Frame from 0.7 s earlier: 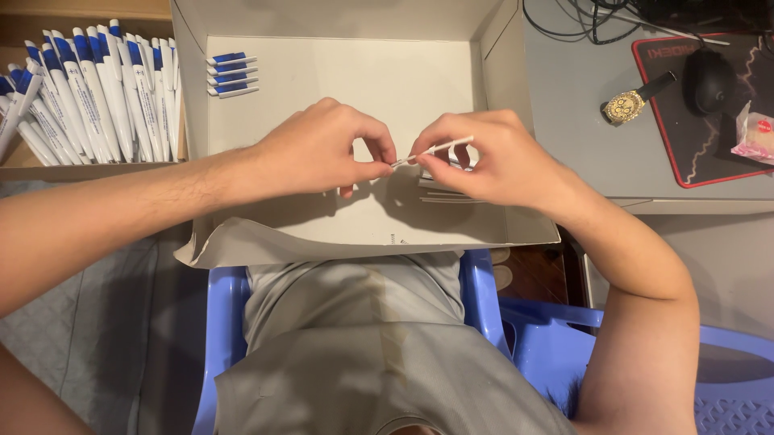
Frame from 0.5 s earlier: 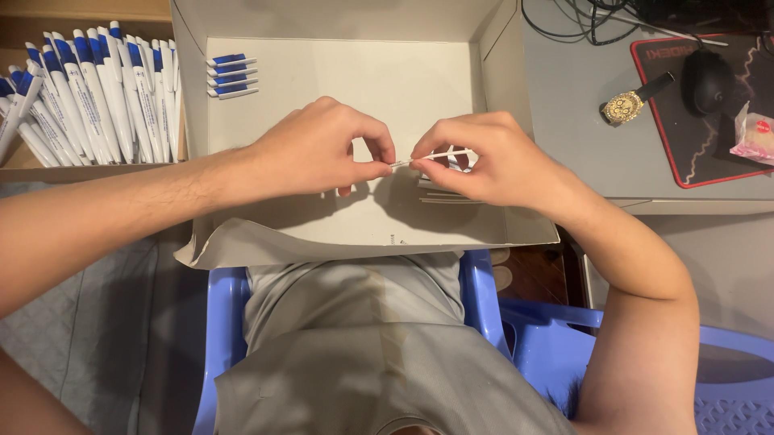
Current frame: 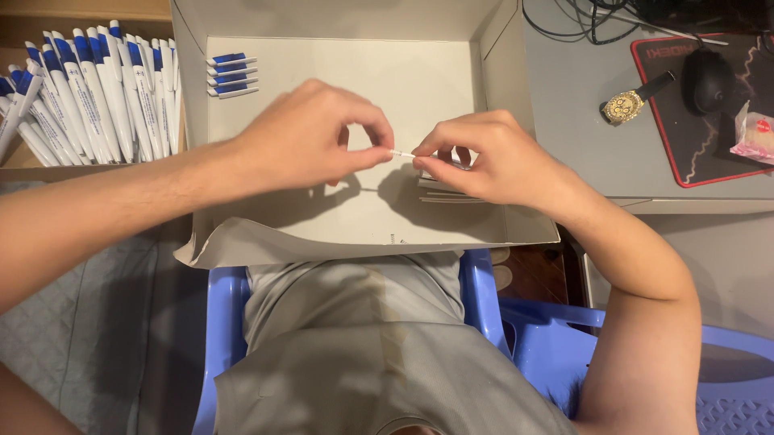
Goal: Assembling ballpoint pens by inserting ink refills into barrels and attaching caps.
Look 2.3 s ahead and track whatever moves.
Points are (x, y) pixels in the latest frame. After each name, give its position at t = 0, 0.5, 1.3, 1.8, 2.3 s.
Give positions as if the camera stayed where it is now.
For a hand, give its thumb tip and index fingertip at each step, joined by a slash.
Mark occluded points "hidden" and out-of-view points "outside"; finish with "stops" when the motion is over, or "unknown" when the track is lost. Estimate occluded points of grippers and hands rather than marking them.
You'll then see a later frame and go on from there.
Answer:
thin white ink refill: (426, 157) (422, 149) (390, 136) (371, 130) (379, 136)
white pen barrel: hidden hidden (453, 141) (449, 142) (432, 154)
left hand: (382, 152)/(385, 158) (418, 156)/(414, 158) (388, 144)/(386, 140) (370, 132)/(362, 130) (369, 143)/(369, 143)
right hand: (425, 158)/(423, 164) (417, 163)/(421, 164) (439, 139)/(442, 141) (441, 144)/(460, 150) (424, 152)/(422, 143)

